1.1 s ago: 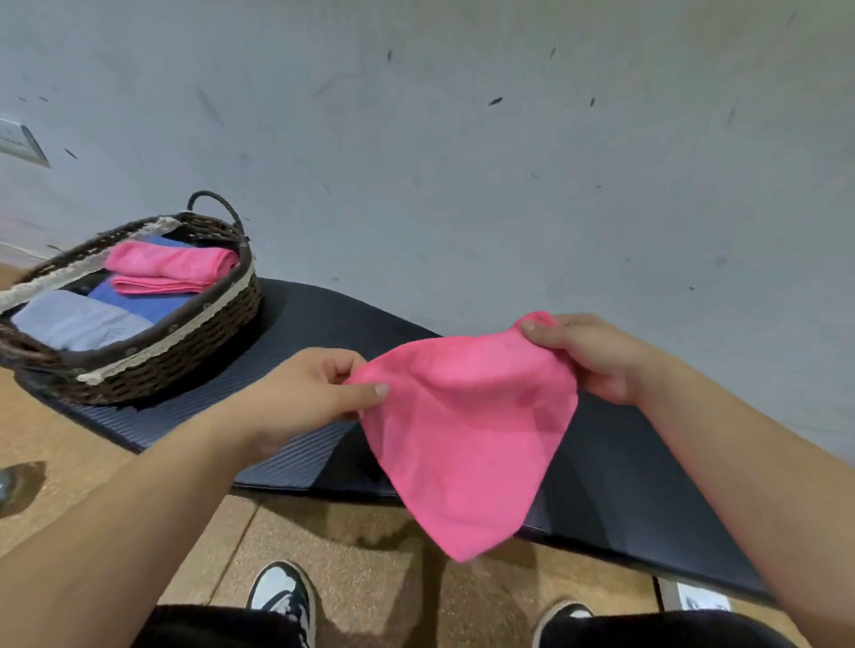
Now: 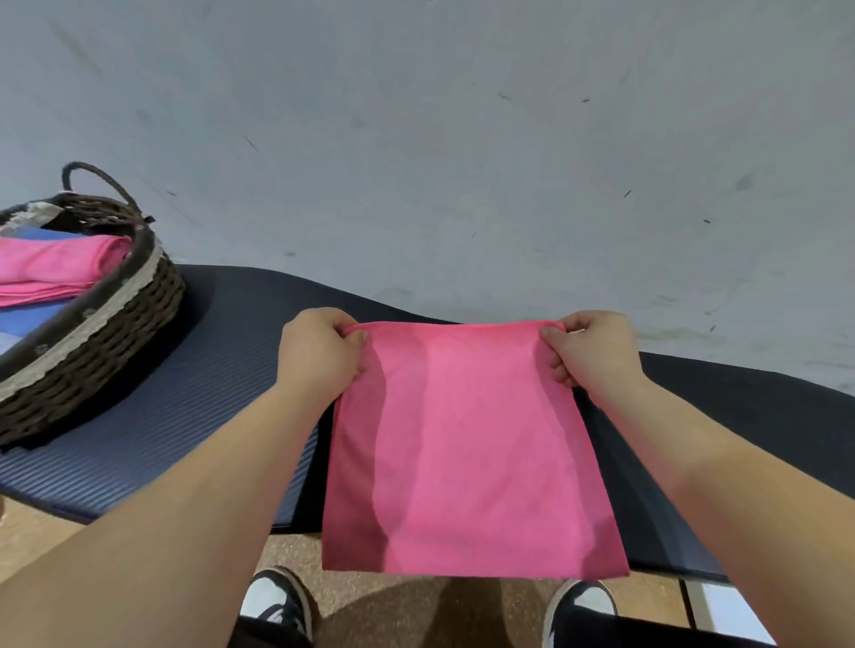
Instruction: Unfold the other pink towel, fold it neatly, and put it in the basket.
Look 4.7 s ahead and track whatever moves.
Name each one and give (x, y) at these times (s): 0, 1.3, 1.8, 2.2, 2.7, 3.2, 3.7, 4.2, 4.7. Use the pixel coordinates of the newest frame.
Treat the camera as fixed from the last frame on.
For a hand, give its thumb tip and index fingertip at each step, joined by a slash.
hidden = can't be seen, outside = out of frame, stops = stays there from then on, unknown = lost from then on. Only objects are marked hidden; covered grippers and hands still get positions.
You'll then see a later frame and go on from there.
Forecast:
pink towel: (470, 448) (463, 414) (462, 417) (449, 449) (445, 432) (444, 419) (440, 424) (412, 417) (498, 434)
left hand: (356, 332)/(362, 337) (347, 549)/(366, 484) (344, 499)/(352, 488) (312, 475)/(320, 486) (322, 381)/(309, 394) (331, 362)/(323, 375) (369, 405)/(342, 370) (329, 356)/(310, 364) (482, 370)/(475, 386)
right hand: (547, 332)/(548, 341) (424, 528)/(438, 419) (471, 526)/(464, 473) (587, 520)/(593, 545) (555, 375)/(556, 396) (549, 367)/(548, 376) (481, 398)/(495, 346) (439, 455)/(460, 372) (527, 383)/(517, 401)

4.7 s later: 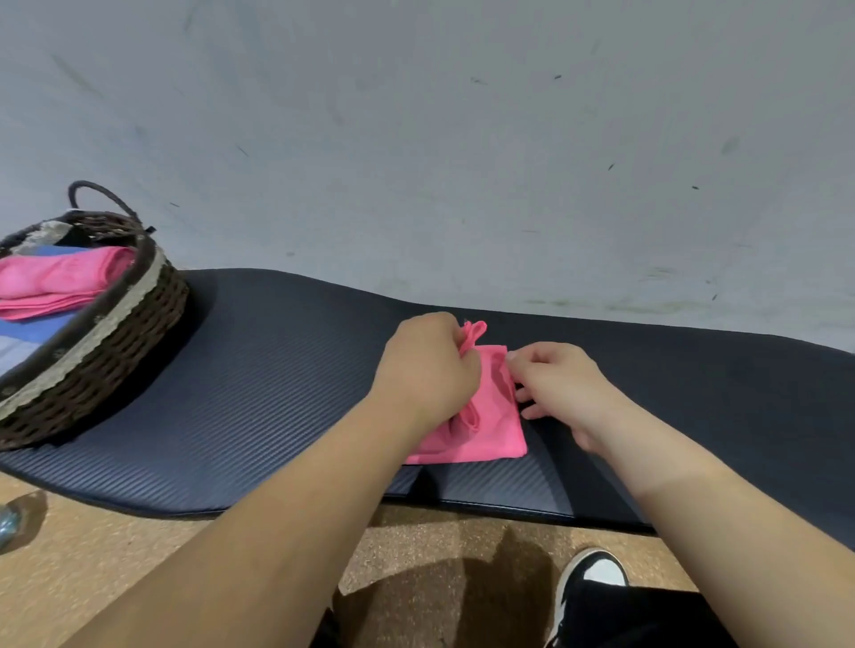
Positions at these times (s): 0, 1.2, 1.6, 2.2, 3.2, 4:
pink towel: (484, 408) (479, 402) (479, 399) (458, 410) outside (30, 320)
left hand: (463, 347)/(457, 362) (468, 365)/(455, 337) (485, 387)/(457, 345) (468, 419)/(477, 376) outside (52, 331)/outside
right hand: (511, 358)/(504, 376) (491, 382)/(480, 372) (514, 355)/(505, 369) (489, 406)/(479, 380) (28, 307)/(73, 313) (32, 307)/(43, 306)

